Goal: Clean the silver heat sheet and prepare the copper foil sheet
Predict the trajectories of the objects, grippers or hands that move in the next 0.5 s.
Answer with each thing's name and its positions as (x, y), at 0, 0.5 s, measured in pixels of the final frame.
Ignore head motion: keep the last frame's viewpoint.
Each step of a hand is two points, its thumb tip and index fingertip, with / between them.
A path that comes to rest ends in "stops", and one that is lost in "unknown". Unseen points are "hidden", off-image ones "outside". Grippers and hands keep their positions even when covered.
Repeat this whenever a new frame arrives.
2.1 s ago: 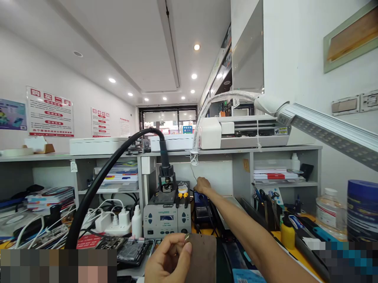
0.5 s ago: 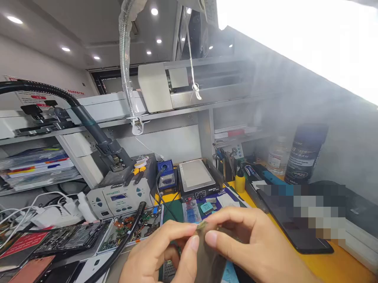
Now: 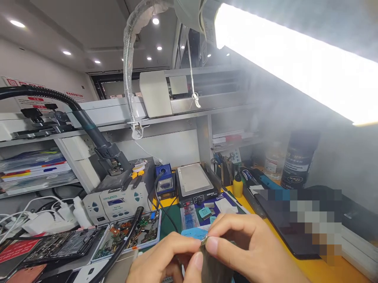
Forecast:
silver and copper foil sheet: (214, 269) outside
right hand: (204, 242)/(205, 251) (208, 238)/(215, 256)

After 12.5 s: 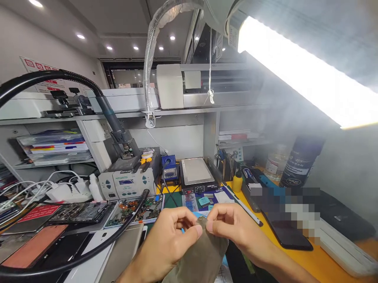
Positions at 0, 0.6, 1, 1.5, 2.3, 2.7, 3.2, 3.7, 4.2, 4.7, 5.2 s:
silver and copper foil sheet: (200, 259) (188, 274) outside outside (212, 272) (202, 237) (201, 257) (227, 268) (240, 266) (251, 252) (222, 262)
left hand: (205, 229)/(200, 235) (201, 236)/(196, 243) (205, 243)/(197, 249) (202, 238)/(200, 231) (198, 217)/(197, 219) (192, 225)/(191, 228) (189, 234)/(191, 241) (189, 236)/(179, 249) (197, 255)/(189, 267) (198, 235)/(201, 218) (199, 236)/(204, 240)
right hand: (208, 227)/(209, 233) (204, 228)/(202, 231) (205, 246)/(204, 244) (194, 223)/(199, 230) (207, 240)/(207, 244) (208, 224)/(203, 228) (207, 230)/(200, 233) (209, 229)/(223, 235) (217, 239)/(230, 238) (216, 222)/(226, 229) (211, 240)/(205, 255)

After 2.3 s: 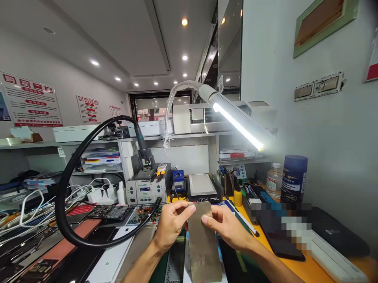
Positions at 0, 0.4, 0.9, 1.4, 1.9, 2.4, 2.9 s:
silver and copper foil sheet: (204, 242) (198, 220) (196, 229) (214, 240) (224, 243) (233, 236) (211, 238)
left hand: (196, 206)/(197, 211) (192, 209)/(192, 212) (190, 211)/(190, 217) (190, 219)/(183, 228) (195, 233)/(190, 243) (197, 222)/(199, 212) (196, 217)/(200, 221)
right hand: (201, 217)/(203, 227) (203, 212)/(201, 217) (202, 214)/(198, 219) (203, 214)/(215, 225) (210, 225)/(221, 229) (210, 216)/(219, 225) (206, 226)/(202, 240)

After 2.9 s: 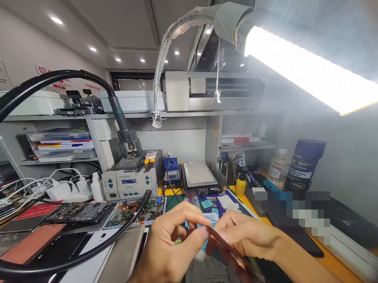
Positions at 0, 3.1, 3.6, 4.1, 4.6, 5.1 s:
silver and copper foil sheet: (232, 257) hidden (229, 218) (225, 208) (224, 242) (219, 240)

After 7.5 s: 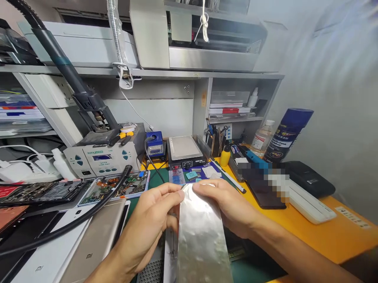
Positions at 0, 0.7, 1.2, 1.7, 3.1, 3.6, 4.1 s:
silver and copper foil sheet: (203, 240) (159, 181) (196, 200) (180, 207) (191, 224) stops
left hand: (189, 192)/(191, 198) (133, 158)/(130, 159) (176, 208)/(193, 216) (174, 185)/(172, 186) unknown
right hand: (192, 186)/(198, 201) (200, 174)/(192, 197) (196, 192)/(188, 186) (188, 220)/(191, 226) (199, 205)/(189, 200) (199, 210)/(188, 207) (197, 203)/(197, 213)

